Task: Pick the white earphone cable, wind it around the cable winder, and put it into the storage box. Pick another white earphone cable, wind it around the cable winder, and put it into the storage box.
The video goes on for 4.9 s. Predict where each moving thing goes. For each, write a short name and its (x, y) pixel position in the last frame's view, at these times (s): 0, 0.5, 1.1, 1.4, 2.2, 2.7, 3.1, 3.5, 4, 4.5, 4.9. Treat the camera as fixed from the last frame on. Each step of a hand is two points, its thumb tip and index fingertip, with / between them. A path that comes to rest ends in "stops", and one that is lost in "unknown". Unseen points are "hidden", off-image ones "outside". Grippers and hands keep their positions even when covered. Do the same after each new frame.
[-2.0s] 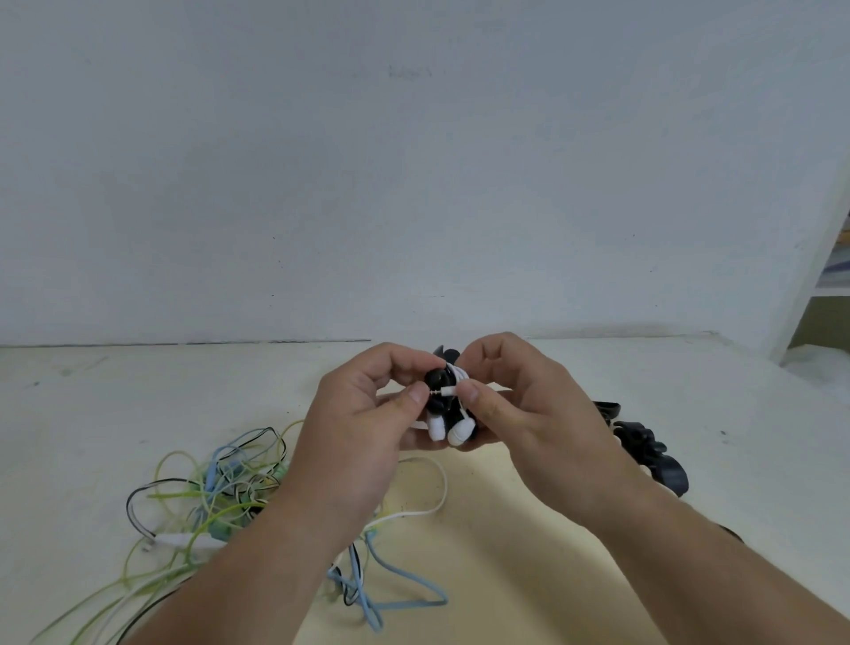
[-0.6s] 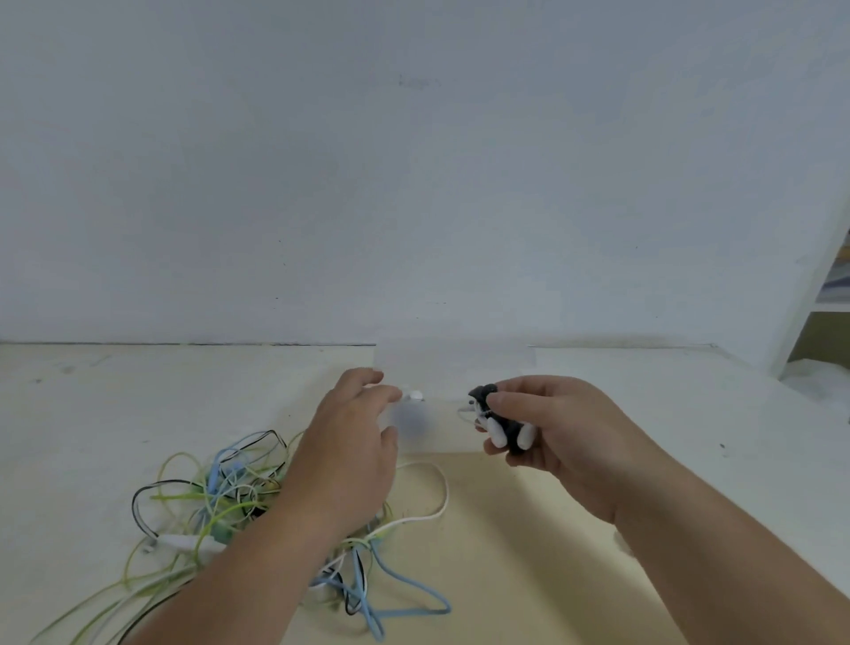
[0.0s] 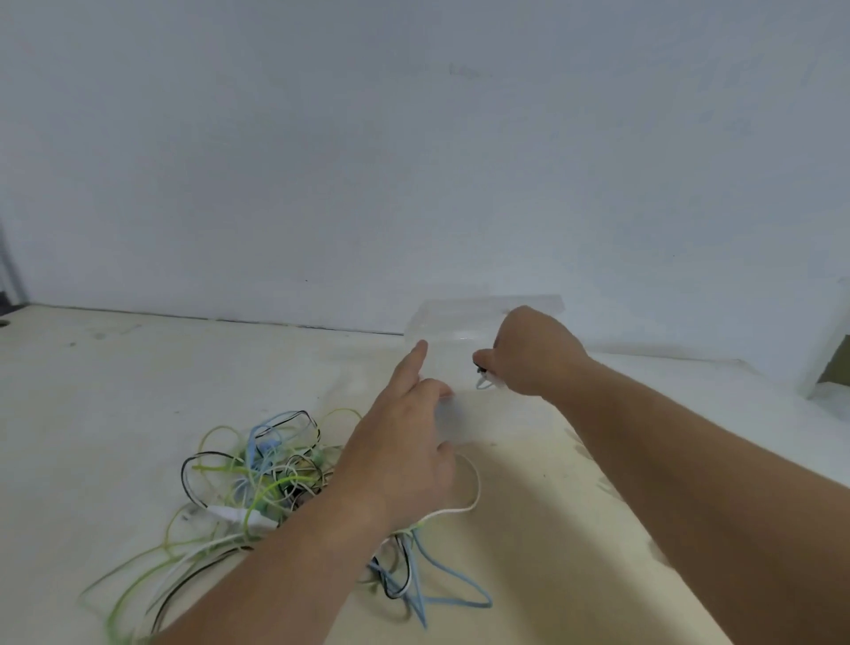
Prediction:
black winder wrapped with white earphones: (486, 374) (469, 394) (480, 414) stops
white earphone cable: (456, 505) (456, 505) (421, 512) (486, 429) (569, 397) (541, 490) (475, 499) (488, 411) (556, 448) (512, 454) (554, 434)
tangled bunch of colored earphones: (286, 495) (286, 495) (286, 495) (289, 485) (351, 523) (351, 527) (351, 527) (361, 527) (368, 522) (387, 510) (396, 489)
left hand: (447, 434)/(457, 386) (448, 437)/(452, 384) (405, 346)/(424, 349) (472, 469)/(490, 451) (439, 387)/(371, 453) (377, 401)/(380, 358) (440, 410)/(451, 433) (480, 462)/(463, 470) (430, 477)/(441, 459) (414, 456)/(437, 440) (414, 445)/(445, 415)
right hand: (481, 355)/(509, 363) (472, 386)/(493, 390) (450, 521)/(439, 506) (543, 366)/(532, 404) (698, 322)/(680, 337) (551, 442)/(561, 455) (493, 554)/(469, 539) (515, 406)/(522, 408) (637, 344)/(650, 343) (511, 446)/(518, 466) (538, 391)/(514, 424)

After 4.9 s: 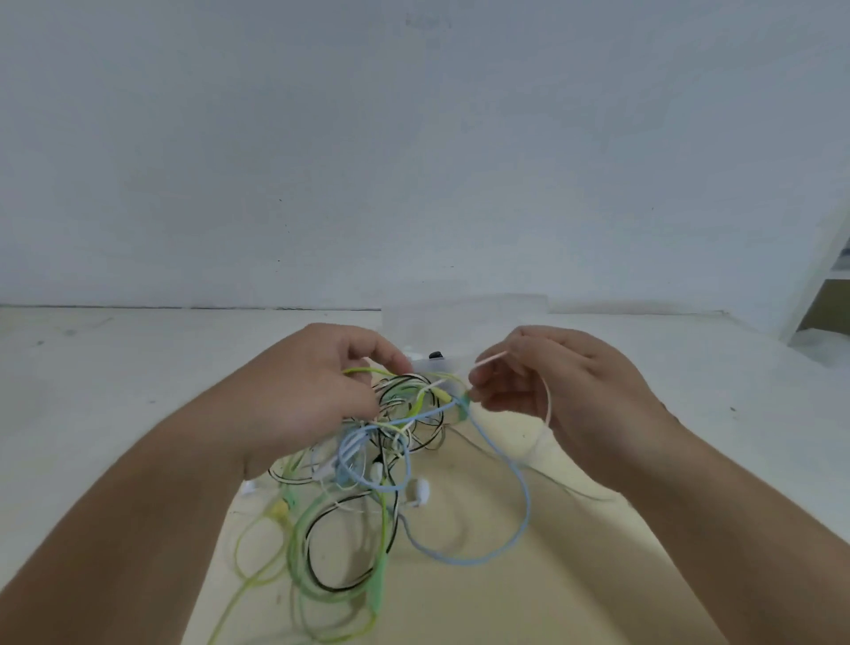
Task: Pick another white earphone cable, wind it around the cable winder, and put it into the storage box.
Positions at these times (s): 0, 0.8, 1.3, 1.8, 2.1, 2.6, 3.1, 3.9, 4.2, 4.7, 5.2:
white earphone cable: (525, 392) (571, 385) (551, 472) (495, 505) (517, 427) (520, 431) (541, 441) (566, 438) (586, 438) (550, 472) (571, 459)
tangled bunch of colored earphones: (369, 459) (349, 427) (319, 466) (334, 501) (345, 483) (351, 436) (346, 452) (394, 461) (375, 461) (348, 462) (345, 463)
left hand: (384, 413)/(413, 382) (254, 389)/(293, 407) (281, 445)/(346, 389) (420, 375)/(403, 407) (407, 417)/(348, 425) (337, 362)/(332, 306) (351, 411)/(345, 378) (460, 391)/(460, 315) (393, 393)/(398, 391) (375, 354)/(361, 380) (395, 422)/(384, 385)
right hand: (508, 351)/(484, 386) (591, 306)/(617, 318) (509, 351)/(538, 403) (451, 454)/(462, 457) (522, 339)/(521, 358) (543, 312)/(568, 326) (535, 317)/(535, 335) (562, 289)/(573, 316) (641, 262)/(645, 280) (494, 398)/(546, 392) (554, 307)/(546, 333)

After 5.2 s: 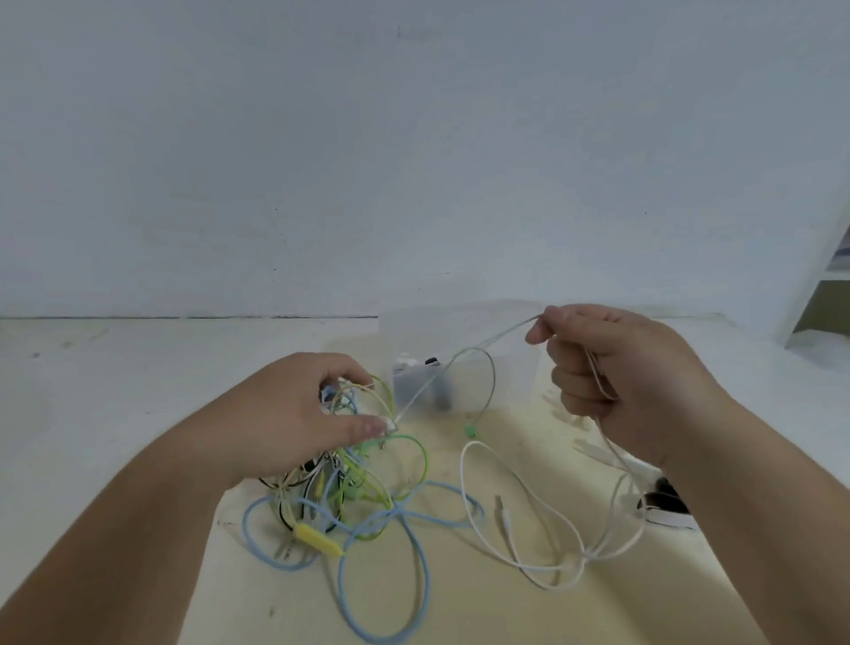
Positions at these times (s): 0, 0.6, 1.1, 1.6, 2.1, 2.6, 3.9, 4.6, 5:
white earphone cable: (564, 465) (569, 460) (575, 455) (608, 458) (612, 478) (594, 509) (541, 503) (546, 513) (535, 509)
black cable winder: (587, 389) (587, 389) (587, 389) (587, 389) (587, 389) hidden (560, 343) (454, 394) (476, 386)
tangled bunch of colored earphones: (339, 472) (314, 473) (330, 506) (333, 493) (338, 496) (302, 448) stops
left hand: (389, 430)/(378, 393) (269, 402)/(309, 413) (446, 445)/(459, 361) (396, 357)/(349, 400) (386, 355)/(349, 367) (534, 414)/(515, 347) (484, 384)/(484, 408) (456, 398)/(456, 360) (463, 402)/(485, 368)
right hand: (546, 313)/(538, 340) (592, 305)/(612, 318) (585, 300)/(562, 326) (653, 273)/(667, 297) (620, 286)/(640, 320) (546, 384)/(545, 416) (575, 344)/(553, 325) (533, 410)/(534, 398) (499, 378)/(506, 384)

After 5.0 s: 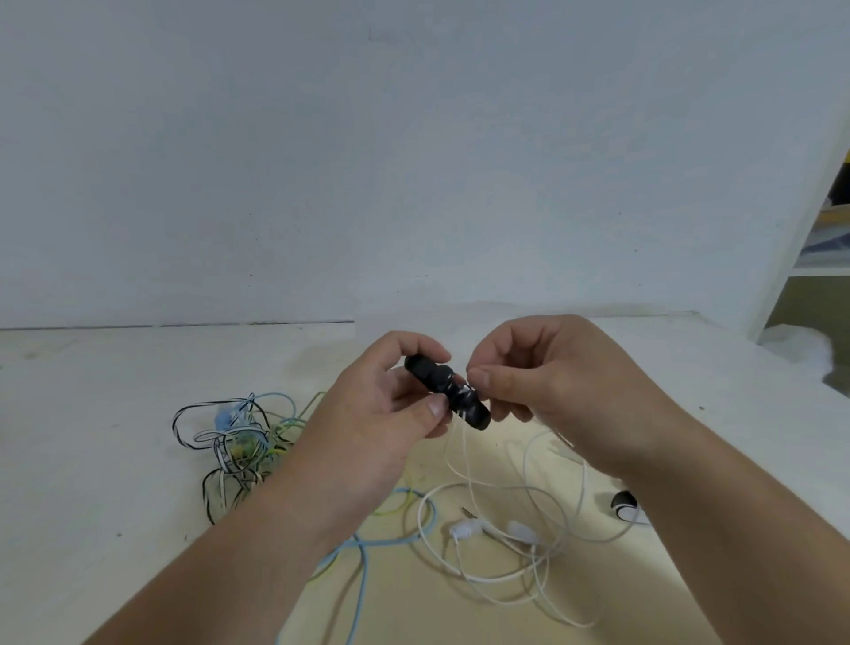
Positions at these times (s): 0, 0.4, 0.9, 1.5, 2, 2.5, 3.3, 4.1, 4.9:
white earphone cable: (505, 512) (504, 519) (504, 518) (534, 484) (506, 492) (514, 475) (488, 491) (501, 486) (489, 499)
black cable winder: (448, 390) (440, 386) (441, 374) (417, 369) (442, 401) (452, 407) (433, 369) (420, 383) (423, 372)
left hand: (435, 405)/(454, 371) (472, 422)/(456, 349) (449, 381)/(445, 349) (409, 362)/(423, 349) (439, 399)/(454, 371) (453, 429)/(463, 378) (430, 394)/(416, 356) (410, 397)/(416, 362) (416, 394)/(411, 356)
right hand: (468, 381)/(475, 387) (455, 378)/(463, 374) (459, 367)/(467, 359) (636, 305)/(644, 298) (458, 353)/(433, 360) (519, 302)/(527, 340) (439, 415)/(455, 459) (490, 367)/(517, 404) (441, 436)/(443, 487)

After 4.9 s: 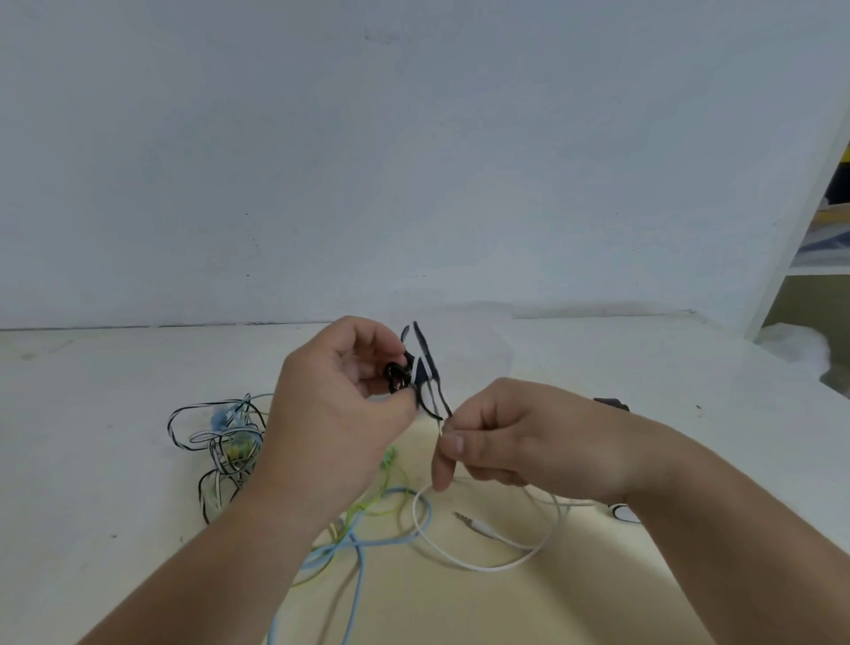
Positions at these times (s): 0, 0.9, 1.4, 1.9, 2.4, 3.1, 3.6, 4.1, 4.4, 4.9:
white earphone cable: (485, 499) (495, 485) (499, 486) (501, 474) (495, 488) (502, 482) (501, 475) (481, 485) (481, 499) (486, 501)
black cable winder: (418, 372) (437, 379) (433, 413) (445, 425) (434, 382) (433, 421) (458, 442) (426, 372) (400, 370) (420, 388)
left hand: (412, 394)/(407, 356) (434, 408)/(426, 365) (417, 422)/(437, 395) (440, 444)/(449, 398) (439, 411)/(424, 368) (412, 432)/(443, 404) (450, 455)/(464, 414) (424, 401)/(413, 358) (401, 384)/(394, 349) (418, 416)/(426, 382)
right hand: (437, 436)/(439, 488) (458, 414)/(464, 460) (473, 369)/(474, 405) (487, 326)/(484, 370) (455, 389)/(463, 439) (462, 386)/(469, 399) (494, 332)/(489, 346) (443, 415)/(442, 447) (433, 413)/(441, 460) (431, 432)/(443, 476)

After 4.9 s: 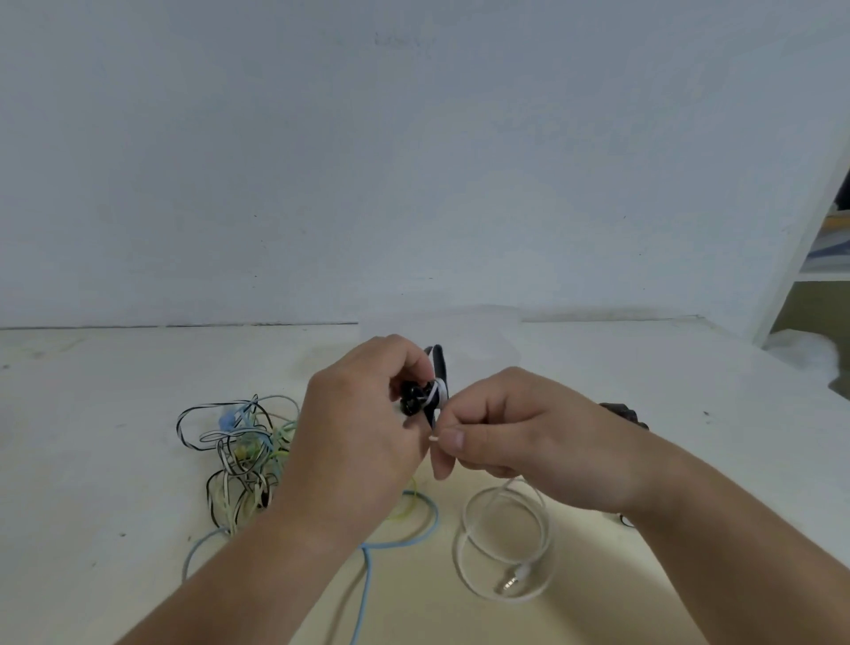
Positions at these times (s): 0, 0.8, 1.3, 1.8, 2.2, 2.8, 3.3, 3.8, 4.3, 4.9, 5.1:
white earphone cable: (494, 505) (465, 417) (416, 384) (468, 432) (418, 374) (454, 425) (471, 443) (385, 367) (364, 367) (435, 425) (446, 442)
black cable winder: (428, 391) (454, 407) (407, 378) (459, 423) (407, 366) (443, 420) (462, 436) (375, 361) (355, 362) (425, 418) (438, 434)
left hand: (425, 419)/(435, 385) (456, 428)/(461, 380) (407, 387)/(409, 361) (450, 436)/(463, 389) (399, 386)/(398, 345) (433, 424)/(454, 399) (448, 447)/(508, 426) (365, 382)/(391, 333) (341, 380)/(375, 332) (410, 440)/(453, 399) (417, 454)/(468, 419)
right hand: (440, 435)/(452, 480) (483, 356)/(487, 386) (432, 418)/(437, 462) (495, 349)/(495, 380) (435, 437)/(438, 480) (499, 347)/(497, 380) (501, 332)/(501, 369) (530, 303)/(495, 377) (609, 287)/(590, 335) (463, 373)/(460, 387) (494, 347)/(483, 372)

